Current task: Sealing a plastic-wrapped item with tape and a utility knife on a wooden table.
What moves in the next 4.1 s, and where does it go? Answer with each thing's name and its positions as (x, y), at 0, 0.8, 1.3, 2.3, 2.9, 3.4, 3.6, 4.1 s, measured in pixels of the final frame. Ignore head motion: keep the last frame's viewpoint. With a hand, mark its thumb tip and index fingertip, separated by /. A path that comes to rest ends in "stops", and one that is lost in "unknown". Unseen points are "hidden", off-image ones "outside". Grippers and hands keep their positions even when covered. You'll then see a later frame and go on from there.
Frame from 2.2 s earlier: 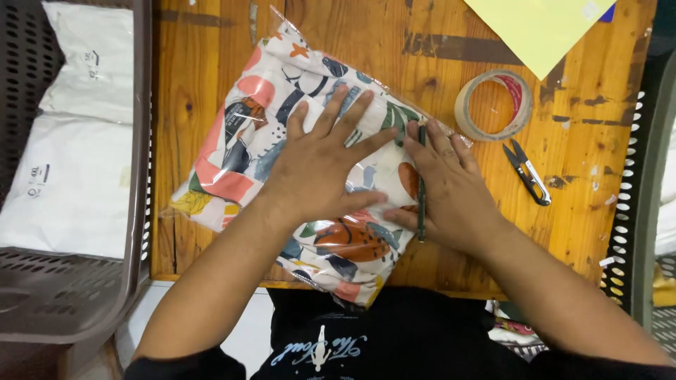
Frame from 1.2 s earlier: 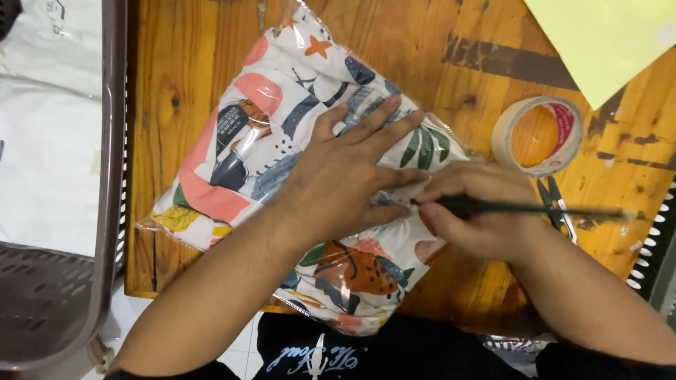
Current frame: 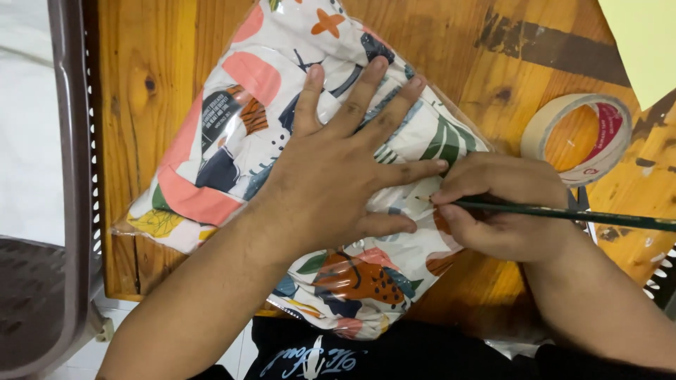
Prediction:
dark green pencil: (560, 213) (567, 270) (548, 220) (525, 222) (529, 221) (530, 218) (555, 220) (542, 221)
right hand: (441, 208)/(438, 198) (447, 217)/(449, 219) (435, 210)/(432, 204) (418, 209)/(417, 205) (419, 209)/(419, 205) (421, 205)/(421, 199) (437, 201)/(436, 200) (429, 205)/(430, 201)

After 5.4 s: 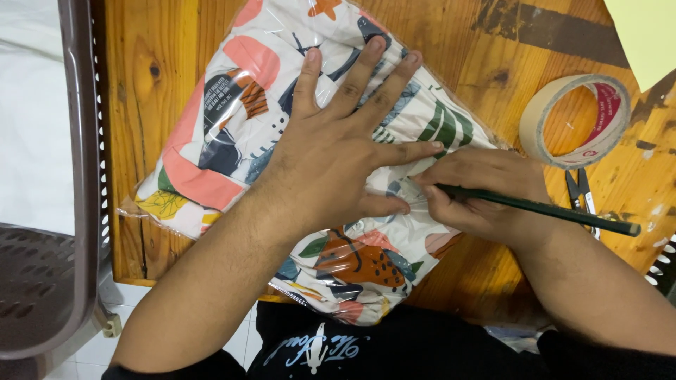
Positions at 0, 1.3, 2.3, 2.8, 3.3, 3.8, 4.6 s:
dark green pencil: (525, 205) (552, 195) (523, 202) (522, 201) (528, 197) (542, 219) (488, 217)
left hand: (403, 210)/(437, 145) (404, 212)/(436, 146) (404, 210)/(437, 145) (403, 212)/(438, 145) (402, 211)/(440, 146) (410, 215)/(450, 157) (421, 207)/(426, 146)
right hand: (420, 186)/(419, 182) (435, 183)/(435, 177) (420, 190)/(417, 184) (418, 189)/(416, 182) (421, 187)/(423, 187) (494, 177)/(497, 166) (434, 188)/(451, 162)

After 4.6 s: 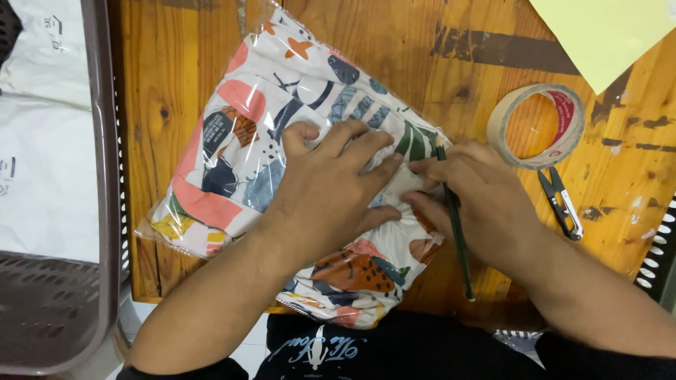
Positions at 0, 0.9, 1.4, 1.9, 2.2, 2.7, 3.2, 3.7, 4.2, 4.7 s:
patterned garment in clear plastic bag: (301, 179) (303, 181) (303, 185) (304, 186) (303, 187) (305, 189) (306, 191) (306, 194) stops
dark green pencil: (454, 217) (443, 216) (465, 218) (448, 218) (445, 222) (454, 219) (451, 216) (472, 234) (475, 223) (482, 208)
left hand: (397, 213)/(393, 159) (387, 165)/(399, 164) (394, 164)/(402, 174) (400, 167)/(396, 178) (388, 163)/(384, 179) (396, 168)/(391, 176) (397, 173)/(396, 178) (400, 174)/(398, 175) stops
right hand: (406, 195)/(417, 171) (406, 185)/(421, 182) (415, 180)/(436, 194) (406, 181)/(421, 186) (410, 182)/(418, 199) (410, 182)/(425, 185) (414, 182)/(425, 182) (416, 187)/(425, 207) (429, 171)/(435, 185) (439, 165)/(442, 163)

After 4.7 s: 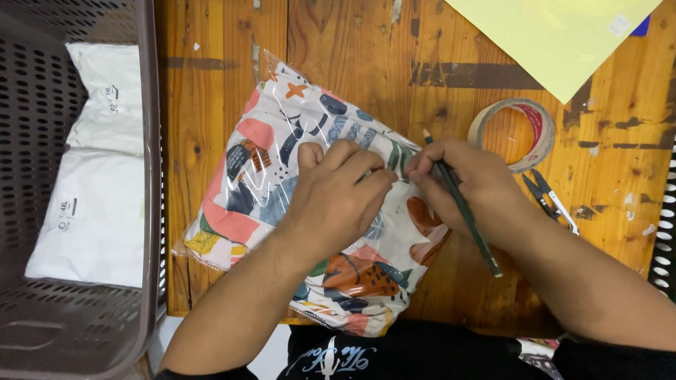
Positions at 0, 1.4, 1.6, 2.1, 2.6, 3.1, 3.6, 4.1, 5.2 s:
dark green pencil: (462, 204) (428, 245) (429, 245) (425, 248) (416, 250) (440, 245) (453, 239) (454, 239) (464, 237)
left hand: (386, 177)/(388, 182) (369, 219)/(374, 215) (370, 215)/(373, 215) (370, 216)/(372, 220) (368, 220)/(373, 218) (376, 219)/(376, 217) (375, 221)/(375, 210) (396, 220)/(389, 220) (395, 222)/(395, 217)
right hand: (420, 170)/(422, 168) (391, 214)/(405, 222) (390, 214)/(408, 226) (383, 218)/(399, 223) (382, 212)/(391, 221) (395, 219)/(404, 223) (408, 221)/(418, 227) (417, 210)/(426, 224) (407, 216)/(441, 222)

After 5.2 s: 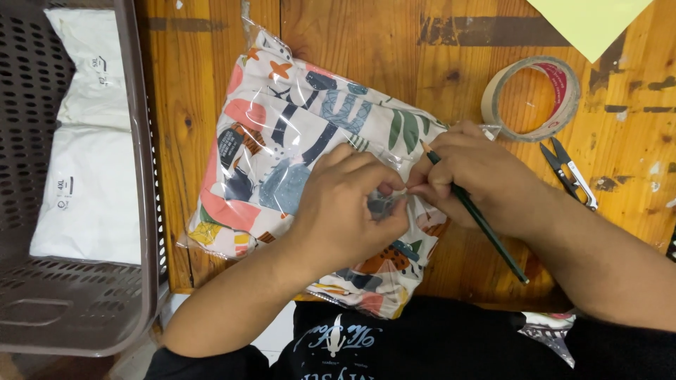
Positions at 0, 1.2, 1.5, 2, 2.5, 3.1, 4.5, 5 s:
patterned garment in clear plastic bag: (319, 178) (322, 181) (325, 180) (327, 180) (326, 180) (325, 178) (329, 190) (324, 204)
dark green pencil: (474, 212) (476, 210) (475, 210) (478, 212) (478, 209) (518, 191) (527, 69) (527, 69)
black and silver thread snips: (570, 174) (570, 174) (570, 174) (570, 174) (570, 174) hidden (580, 188) (469, 177)
left hand: (400, 197)/(399, 191) (401, 190)/(403, 196) (399, 187)/(398, 193) (402, 199)/(400, 195) (404, 192)/(400, 195) (405, 187)/(412, 150) (389, 166)/(391, 147) (390, 158)/(394, 160)
right hand: (413, 190)/(450, 196) (417, 189)/(454, 195) (422, 188)/(453, 193) (419, 191)/(457, 197) (417, 190)/(445, 196) (485, 154)/(474, 149) (561, 197)/(577, 172) (448, 175)/(431, 152)

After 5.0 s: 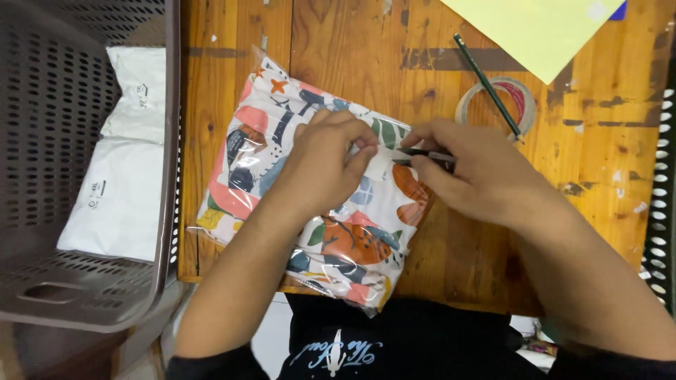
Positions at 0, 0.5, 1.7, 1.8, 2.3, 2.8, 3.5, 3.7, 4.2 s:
patterned garment in clear plastic bag: (316, 188) (313, 171) (312, 173) stops
black and silver thread snips: (431, 159) (413, 146) (406, 151) stops
right hand: (418, 162)/(406, 147) (401, 157)/(395, 144) (396, 158)/(398, 150) (395, 158)/(397, 151) (394, 160)/(393, 154) stops

